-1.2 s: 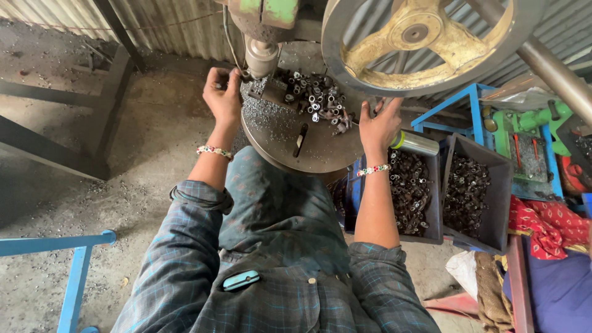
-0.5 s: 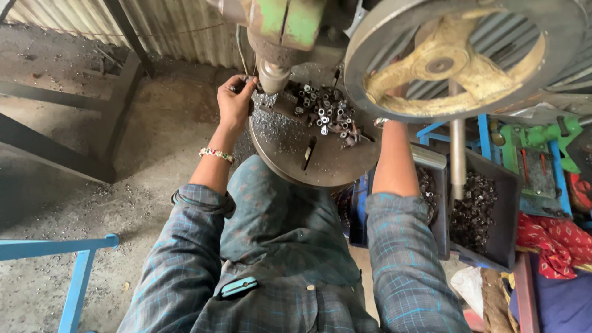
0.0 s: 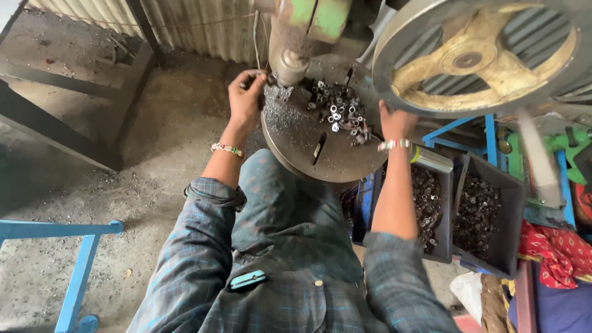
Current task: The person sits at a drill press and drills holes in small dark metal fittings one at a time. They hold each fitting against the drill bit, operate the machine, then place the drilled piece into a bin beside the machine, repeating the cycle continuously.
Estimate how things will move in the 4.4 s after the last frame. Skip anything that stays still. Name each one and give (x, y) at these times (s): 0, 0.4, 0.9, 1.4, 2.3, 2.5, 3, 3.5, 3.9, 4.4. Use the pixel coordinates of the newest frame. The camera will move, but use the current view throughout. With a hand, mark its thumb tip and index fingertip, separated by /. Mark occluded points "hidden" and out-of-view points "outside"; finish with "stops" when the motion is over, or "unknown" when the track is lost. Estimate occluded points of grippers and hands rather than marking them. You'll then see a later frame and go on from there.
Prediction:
steel drill press feed lever: (531, 139) (430, 81) (421, 85) (458, 141) (424, 118) (421, 121) (417, 122) (414, 116) (415, 111) (417, 111)
handful of small dark metal fittings: (252, 83) (246, 86) (257, 83) (258, 77) (253, 87) (250, 73) (261, 168) (305, 233) hidden hidden
left hand: (262, 69)/(263, 73) (261, 70)/(259, 85) (273, 70)/(268, 82) (278, 64)/(276, 72) (263, 60)/(263, 74) (239, 41)/(242, 54) (255, 151)/(262, 153) (318, 215)/(316, 221) (442, 230)/(427, 229) (375, 211)/(375, 214)
right hand: (382, 94)/(421, 75) (383, 125)/(421, 112) (379, 111)/(405, 104) (399, 37)/(436, 25) (389, 135)/(416, 129) (388, 135)/(413, 130) (387, 127)/(409, 120) (384, 128)/(406, 123) (384, 131)/(425, 111) (389, 128)/(412, 122)

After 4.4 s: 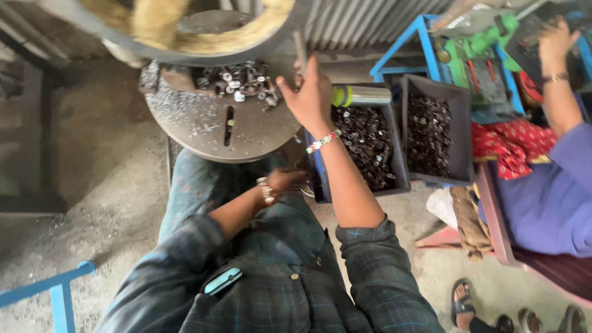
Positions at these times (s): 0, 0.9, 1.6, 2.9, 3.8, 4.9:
steel drill press feed lever: (301, 48) (306, 53) (305, 51) (292, 12) (302, 11) (301, 6)
handful of small dark metal fittings: (215, 78) (209, 67) (123, 86) (115, 66) (114, 73) (115, 74)
left hand: (309, 168)/(312, 171) (216, 80)/(211, 81) (114, 67)/(112, 68) (118, 50)/(118, 49) (115, 57)/(113, 52) (106, 45)/(112, 61)
right hand: (279, 77)/(299, 62) (281, 73)/(300, 63) (281, 73)/(300, 66) (261, 34)/(282, 10) (273, 66)/(298, 38) (277, 72)/(307, 36)

